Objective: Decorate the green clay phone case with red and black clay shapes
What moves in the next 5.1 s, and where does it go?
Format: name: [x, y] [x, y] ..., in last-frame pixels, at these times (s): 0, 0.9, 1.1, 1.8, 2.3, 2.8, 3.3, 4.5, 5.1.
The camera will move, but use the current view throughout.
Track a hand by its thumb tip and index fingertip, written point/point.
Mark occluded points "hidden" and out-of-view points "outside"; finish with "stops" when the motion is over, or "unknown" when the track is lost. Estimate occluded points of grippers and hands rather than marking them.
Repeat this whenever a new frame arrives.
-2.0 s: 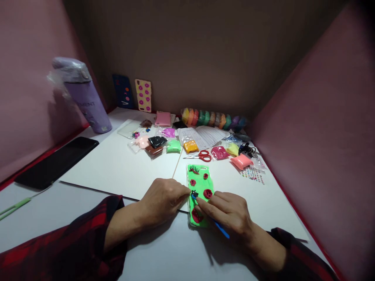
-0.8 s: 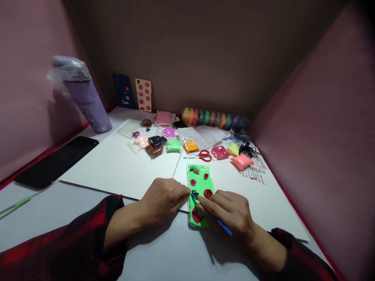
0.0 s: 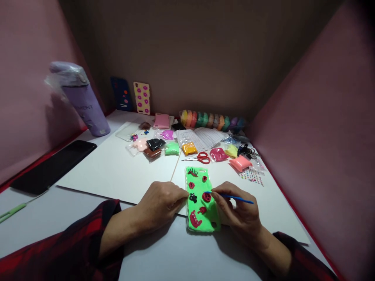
blue plastic sculpting tool: [229, 197] [220, 205] stops
right hand: [215, 194]/[211, 196] [209, 206]/[209, 207] [208, 207]/[209, 209] [206, 207]/[207, 207] [207, 207]/[208, 209] [207, 208]/[208, 211] stops

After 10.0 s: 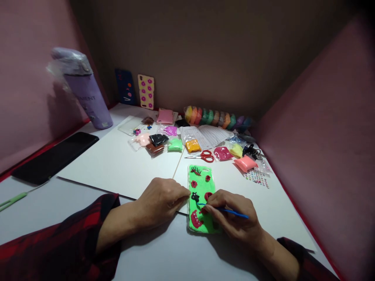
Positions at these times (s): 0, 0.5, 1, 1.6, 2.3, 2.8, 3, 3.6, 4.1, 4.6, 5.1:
blue plastic sculpting tool: [223, 210] [227, 206] [227, 205] [225, 201] [226, 200] [229, 198] [230, 198] [235, 193] stops
left hand: [188, 195]/[188, 201] [188, 194]/[189, 200] [187, 194]/[190, 199] [188, 192]/[191, 195] [184, 184]/[190, 186] [178, 177]/[188, 175] [180, 178]/[185, 180] [178, 176]/[180, 183] [180, 176]/[179, 185] [180, 176]/[181, 182] [183, 179]/[179, 185]
right hand: [210, 209]/[211, 212] [214, 203]/[213, 205] [214, 202]/[211, 202] [213, 200]/[210, 201] [213, 199]/[210, 199] [217, 197]/[214, 197] [218, 196]/[215, 196] [222, 189]/[220, 190] [223, 186]/[223, 188] stops

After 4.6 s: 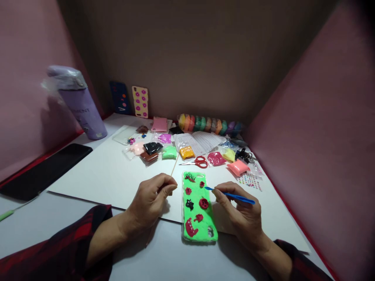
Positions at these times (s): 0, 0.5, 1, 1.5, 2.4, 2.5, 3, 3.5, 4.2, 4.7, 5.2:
left hand: [174, 184]/[175, 190] [177, 187]/[173, 193] [178, 187]/[174, 195] [174, 185]/[176, 195] [176, 184]/[172, 200] [176, 184]/[169, 201] [177, 179]/[170, 201] [175, 179]/[168, 200] [177, 185]/[171, 196] [178, 188]/[164, 203] [176, 186]/[170, 198]

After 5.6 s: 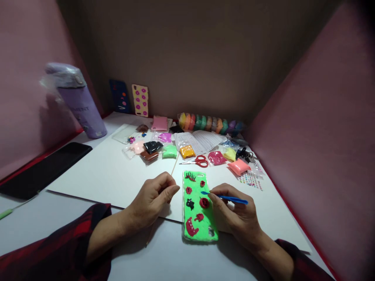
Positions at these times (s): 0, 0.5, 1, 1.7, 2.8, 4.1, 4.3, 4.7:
left hand: [178, 185]/[172, 195] [179, 188]/[166, 202] [177, 183]/[170, 195] [177, 184]/[172, 192] [176, 183]/[165, 203] [177, 186]/[177, 193] [179, 188]/[177, 194] [179, 188]/[176, 198]

